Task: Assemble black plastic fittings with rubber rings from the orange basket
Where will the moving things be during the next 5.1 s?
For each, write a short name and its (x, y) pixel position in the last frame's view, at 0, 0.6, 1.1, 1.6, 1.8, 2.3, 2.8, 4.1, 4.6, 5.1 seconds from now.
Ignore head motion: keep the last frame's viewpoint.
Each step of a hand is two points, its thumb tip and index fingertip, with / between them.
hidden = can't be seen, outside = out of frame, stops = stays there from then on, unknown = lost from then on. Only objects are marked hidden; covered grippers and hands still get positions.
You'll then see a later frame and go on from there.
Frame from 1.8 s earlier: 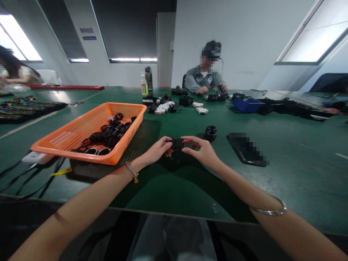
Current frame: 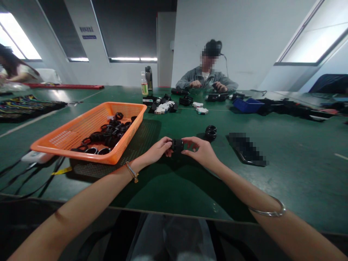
left hand: (174, 143)/(173, 145) (173, 144)/(173, 144) (173, 143)/(173, 145) (174, 144)/(172, 144) (174, 144)/(172, 144) (174, 144)/(172, 144) (174, 146)/(173, 145) (177, 150)/(177, 144) (171, 137)/(170, 151) (166, 137)/(169, 150)
right hand: (182, 152)/(179, 141) (181, 151)/(180, 140) (181, 153)/(179, 141) (182, 152)/(179, 141) (181, 152)/(179, 141) (182, 152)/(180, 140) (181, 150)/(178, 141) (181, 149)/(177, 144) (181, 151)/(175, 140) (177, 153)/(172, 143)

